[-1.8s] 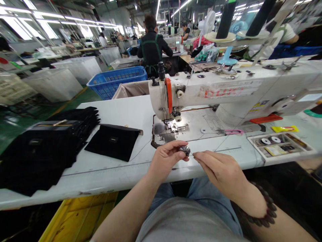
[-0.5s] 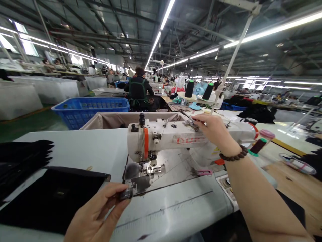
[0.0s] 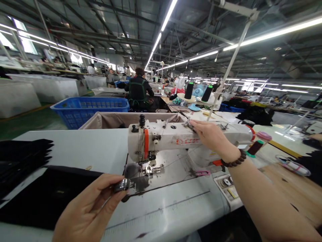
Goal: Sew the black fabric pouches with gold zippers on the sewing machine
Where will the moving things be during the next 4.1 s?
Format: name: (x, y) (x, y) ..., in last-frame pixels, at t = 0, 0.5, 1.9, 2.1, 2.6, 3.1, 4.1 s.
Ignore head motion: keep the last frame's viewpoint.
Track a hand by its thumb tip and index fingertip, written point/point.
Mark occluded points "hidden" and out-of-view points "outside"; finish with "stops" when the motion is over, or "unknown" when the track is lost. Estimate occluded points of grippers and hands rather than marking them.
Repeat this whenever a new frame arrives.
metal bobbin case: hidden hidden (160, 162) (161, 162) (164, 163) (174, 172) (173, 166)
right hand: (195, 127)/(187, 122) (205, 127)/(204, 130) (208, 122)/(207, 127) (202, 114)/(200, 118) (196, 120)/(194, 123) stops

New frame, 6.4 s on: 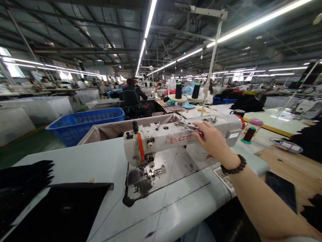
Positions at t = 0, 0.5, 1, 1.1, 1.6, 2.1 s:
metal bobbin case: hidden hidden hidden (139, 209) (142, 182) (140, 208)
pink thread snips: (193, 128) (187, 125) (190, 144) (181, 167) (162, 213) (197, 168)
right hand: (195, 132)/(193, 125) (190, 127)/(189, 126) (190, 149)/(187, 144) (180, 170)/(175, 168) (152, 221)/(147, 229) (201, 164)/(198, 165)

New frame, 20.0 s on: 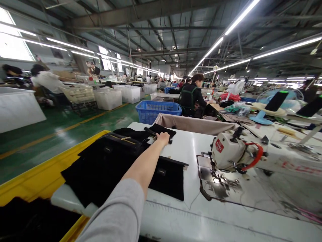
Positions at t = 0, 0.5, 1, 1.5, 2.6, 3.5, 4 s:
black zippered fabric pouch: (166, 176) (166, 176) (166, 176) (166, 176) (162, 183) (154, 183) (154, 183)
black zippered fabric pouch: (162, 131) (190, 152) (192, 169) (202, 177) (202, 184) (194, 197) (200, 206)
left hand: (170, 141)/(169, 137) (192, 165)/(195, 162) (177, 181)/(189, 182) (185, 193)/(198, 195) (173, 193)/(172, 173) (179, 192)/(186, 181) (179, 198)/(191, 188)

